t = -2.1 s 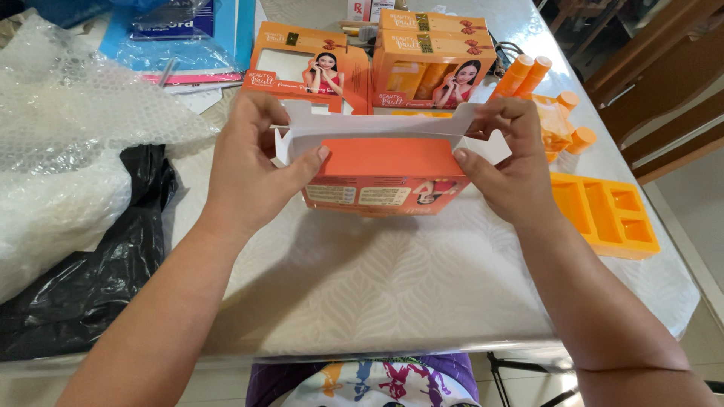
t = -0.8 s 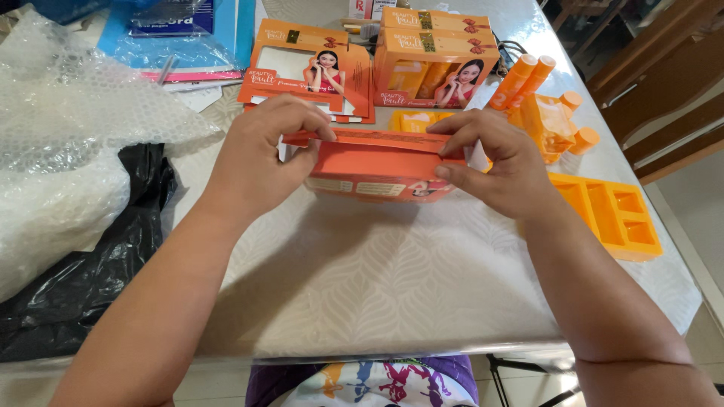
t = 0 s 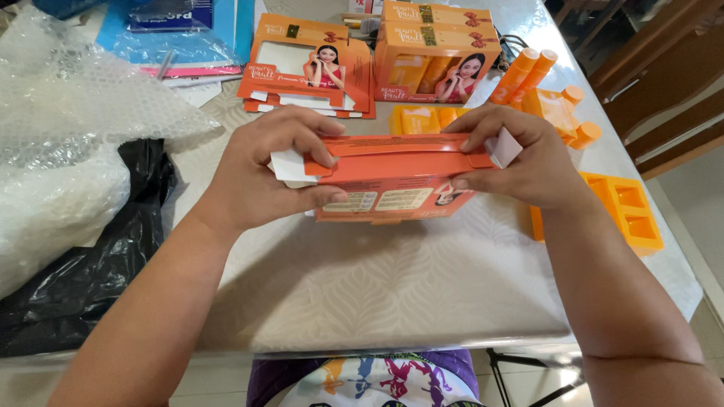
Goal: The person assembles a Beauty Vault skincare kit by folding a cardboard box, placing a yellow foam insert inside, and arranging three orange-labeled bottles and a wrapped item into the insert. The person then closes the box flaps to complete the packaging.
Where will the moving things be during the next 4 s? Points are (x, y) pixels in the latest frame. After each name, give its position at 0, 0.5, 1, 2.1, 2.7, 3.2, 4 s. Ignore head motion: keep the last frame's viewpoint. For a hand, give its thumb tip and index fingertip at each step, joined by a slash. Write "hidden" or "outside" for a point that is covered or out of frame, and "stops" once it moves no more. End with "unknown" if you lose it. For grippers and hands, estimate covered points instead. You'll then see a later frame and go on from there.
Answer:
left hand: (341, 200)/(321, 165) (347, 195)/(342, 167) (347, 143)/(337, 132) (330, 120)/(335, 135) (335, 125)/(332, 135) (352, 156)/(391, 156) (351, 161)/(389, 153)
right hand: (460, 187)/(471, 151) (451, 171)/(444, 124) (454, 166)/(448, 117) (448, 151)/(441, 114) (447, 149)/(446, 112) (453, 155)/(456, 136) (461, 162)/(459, 145)

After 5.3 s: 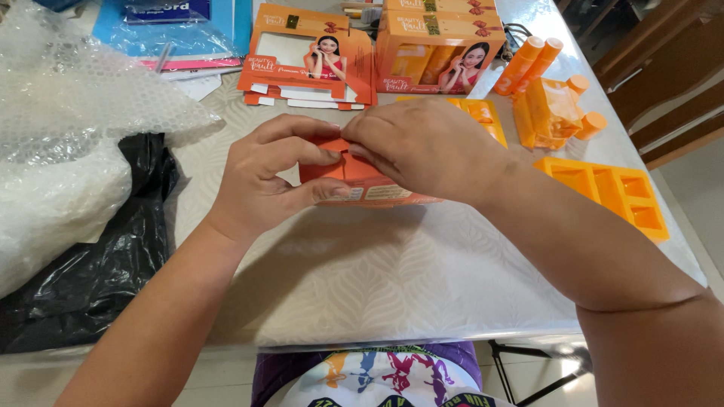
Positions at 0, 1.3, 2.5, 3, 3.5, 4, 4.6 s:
orange Beauty Vault cardboard box: (368, 176) (396, 115) (351, 117) (349, 120) (360, 109) (297, 132) (307, 146)
yellow insert tray filled with skincare products: (475, 116) (475, 116) (475, 116) (475, 116) (475, 116) (475, 116) (461, 128)
left hand: (346, 193)/(332, 160) (330, 116)/(285, 58) (348, 189)/(312, 140) (348, 197)/(311, 143) (345, 189)/(313, 129) (290, 191)/(298, 141) (302, 212)/(321, 163)
right hand: (361, 157)/(354, 136) (440, 93)/(432, 33) (419, 112)/(434, 74) (396, 62)/(391, 47) (403, 68)/(400, 51) (467, 115)/(469, 80) (466, 95)/(468, 88)

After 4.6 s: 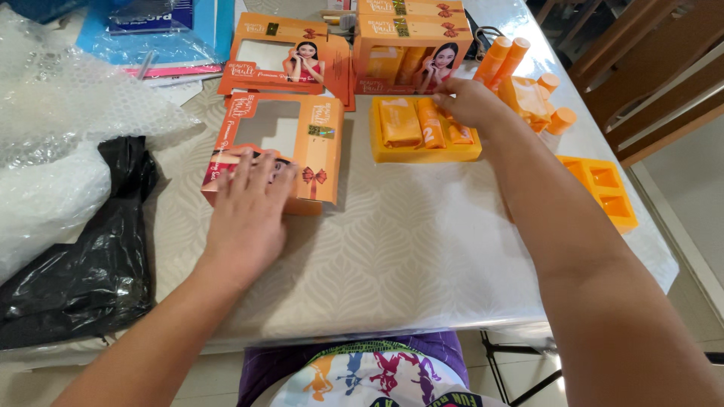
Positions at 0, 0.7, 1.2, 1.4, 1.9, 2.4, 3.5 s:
orange Beauty Vault cardboard box: (277, 149) (278, 150) (278, 150) (278, 150) (283, 153) (307, 175) (323, 197)
yellow insert tray filled with skincare products: (424, 128) (419, 155) (427, 184) (431, 181) (418, 184) stops
left hand: (276, 213)/(292, 165) (415, 181)/(379, 150) (414, 175)/(405, 147) (419, 191)/(396, 139) (274, 126)/(259, 90) (297, 177)/(275, 131) (318, 211)/(332, 181)
right hand: (435, 99)/(437, 93) (448, 132)/(461, 137) (462, 191)/(467, 199) (471, 183)/(476, 184) (354, 201)/(359, 165) (362, 185)/(379, 154) (354, 167)/(393, 115)

